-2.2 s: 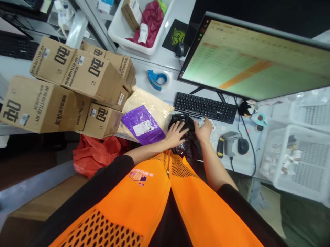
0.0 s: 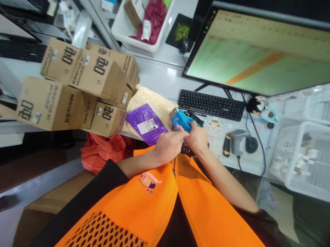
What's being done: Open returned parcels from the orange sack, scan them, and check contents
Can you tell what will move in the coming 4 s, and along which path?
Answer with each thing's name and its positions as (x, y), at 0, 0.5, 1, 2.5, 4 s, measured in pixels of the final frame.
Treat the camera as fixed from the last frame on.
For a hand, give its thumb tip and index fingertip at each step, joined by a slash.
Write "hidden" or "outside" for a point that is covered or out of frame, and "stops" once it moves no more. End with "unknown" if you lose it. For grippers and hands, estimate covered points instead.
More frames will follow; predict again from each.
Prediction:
black plastic parcel: (191, 130) (191, 130) (191, 130) (191, 130) (195, 137)
blue tape dispenser: (181, 120) (162, 74) stops
strip of clear tape: hidden (158, 115) (143, 120) (192, 128) (199, 136)
left hand: (181, 135)/(188, 135) (156, 113)/(156, 112) (140, 123)/(147, 126) (182, 119)/(186, 115) (189, 128)/(193, 124)
right hand: (180, 127)/(189, 129) (158, 83)/(165, 80) (154, 104)/(151, 103) (201, 136)/(198, 135) (212, 142)/(211, 147)

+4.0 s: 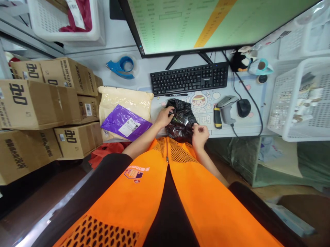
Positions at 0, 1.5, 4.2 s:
black plastic parcel: (181, 121) (184, 121) (185, 113)
strip of clear tape: (183, 120) (185, 119) (180, 114)
left hand: (172, 115)/(175, 109) (175, 115)/(176, 111) (180, 120)/(176, 107)
right hand: (196, 123)/(197, 128) (195, 120)/(195, 121) (180, 124)/(180, 113)

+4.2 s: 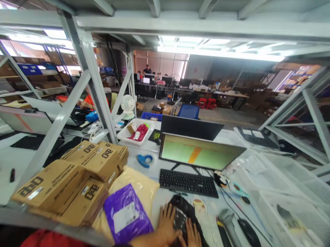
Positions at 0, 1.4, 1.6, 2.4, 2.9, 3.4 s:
black plastic parcel: (185, 220) (196, 240) (195, 225) (185, 224) (173, 222) (170, 215)
strip of clear tape: (179, 218) (180, 238) (181, 210) (175, 205) (161, 208) (158, 204)
left hand: (180, 228)/(175, 208) (170, 228)/(170, 226) (161, 231)/(162, 234) outside outside/(171, 244) outside
right hand: (180, 232)/(179, 217) (207, 240)/(199, 228) (205, 224)/(199, 214) (192, 217)/(187, 210) (181, 230)/(176, 216) (176, 221)/(172, 212)

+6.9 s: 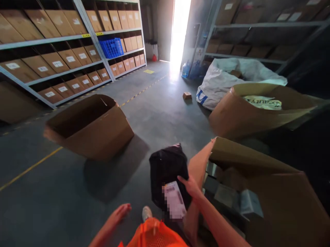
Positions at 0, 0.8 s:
black plastic parcel: (170, 180) (162, 101)
left hand: (129, 204)/(129, 206) (158, 99)/(157, 103)
right hand: (177, 179)/(177, 177) (164, 99)/(163, 102)

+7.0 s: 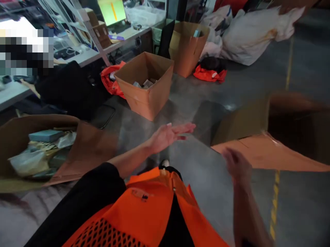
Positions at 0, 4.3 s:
left hand: (172, 124)/(193, 126) (169, 45)/(172, 49)
right hand: (224, 155)/(221, 156) (171, 41)/(170, 43)

